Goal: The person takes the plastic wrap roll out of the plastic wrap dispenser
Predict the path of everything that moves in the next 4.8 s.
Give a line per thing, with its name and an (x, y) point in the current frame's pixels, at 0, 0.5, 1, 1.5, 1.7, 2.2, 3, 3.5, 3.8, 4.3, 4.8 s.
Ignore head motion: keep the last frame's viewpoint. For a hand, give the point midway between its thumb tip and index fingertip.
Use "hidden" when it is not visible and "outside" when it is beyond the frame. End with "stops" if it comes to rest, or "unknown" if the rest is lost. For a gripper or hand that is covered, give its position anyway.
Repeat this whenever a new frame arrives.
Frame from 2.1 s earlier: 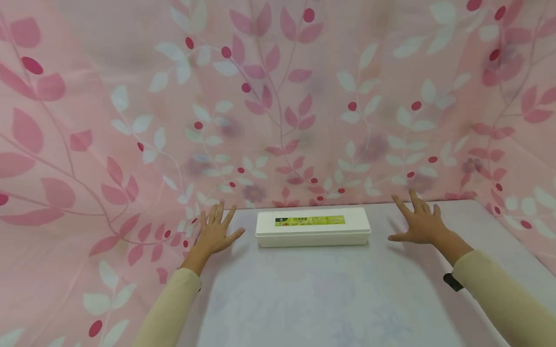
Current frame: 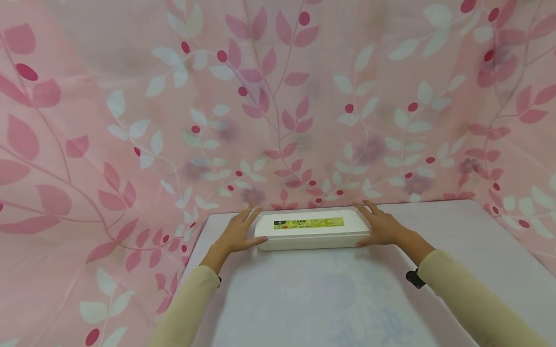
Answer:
white dispenser lid with green label: (312, 224) (311, 224) (310, 224) (309, 223) (309, 223) (309, 224) (306, 225) (306, 231) (306, 235) (306, 242) (309, 252)
left hand: (261, 224) (268, 223) (268, 228) (268, 228) (269, 228) (268, 229) (262, 230) (261, 238) (261, 241) (260, 248) (261, 258)
right hand: (352, 224) (349, 224) (348, 225) (348, 224) (347, 225) (348, 226) (349, 226) (349, 233) (351, 236) (352, 244) (354, 252)

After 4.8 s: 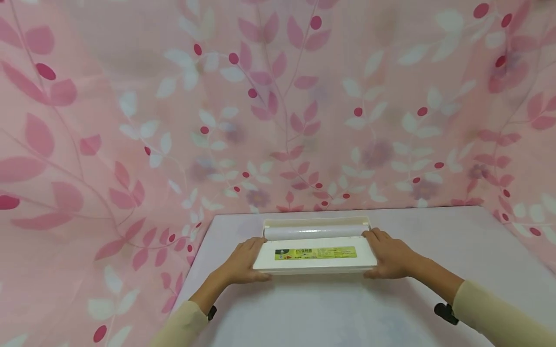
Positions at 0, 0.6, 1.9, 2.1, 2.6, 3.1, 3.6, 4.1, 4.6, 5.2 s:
white dispenser lid with green label: (315, 254) (314, 259) (312, 266) stops
left hand: (267, 260) (267, 264) (266, 270) (266, 271) stops
right hand: (361, 256) (361, 263) (356, 271) stops

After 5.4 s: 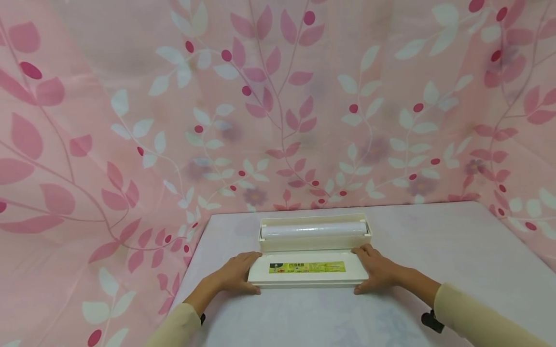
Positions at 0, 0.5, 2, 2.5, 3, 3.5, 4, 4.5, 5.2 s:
left hand: (260, 274) (259, 274) (245, 253) (242, 242) (248, 236) unknown
right hand: (351, 273) (351, 273) (368, 248) (378, 238) (374, 227) (374, 217) (372, 217) (360, 220) (344, 217)

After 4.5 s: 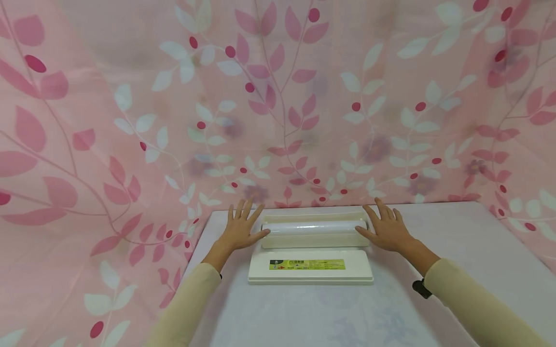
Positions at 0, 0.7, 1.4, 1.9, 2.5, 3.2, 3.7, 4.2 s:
right hand: (361, 218) (344, 215) (333, 216) (330, 224) (329, 226) stops

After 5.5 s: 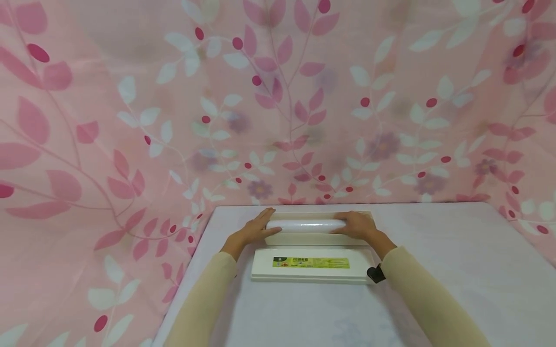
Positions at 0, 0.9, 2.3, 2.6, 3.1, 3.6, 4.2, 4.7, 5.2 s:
plastic wrap roll: (317, 226) (317, 223) (322, 218) (326, 217) (331, 213) (336, 213) (339, 214) (348, 209) (357, 210)
right hand: (331, 226) (331, 223) (338, 216) (343, 215) (348, 214) (356, 213) (359, 216) (369, 217) (380, 220)

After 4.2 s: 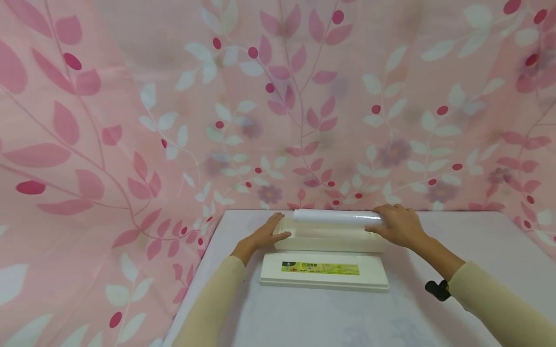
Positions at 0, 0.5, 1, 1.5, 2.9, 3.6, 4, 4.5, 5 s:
plastic wrap roll: (349, 219) (358, 214) (367, 215) (377, 216) (418, 225) (420, 243) (416, 246) (412, 250) (411, 252)
right hand: (370, 221) (380, 222) (391, 226) (403, 226) (437, 248) (436, 258) (432, 259) (424, 262) (419, 264)

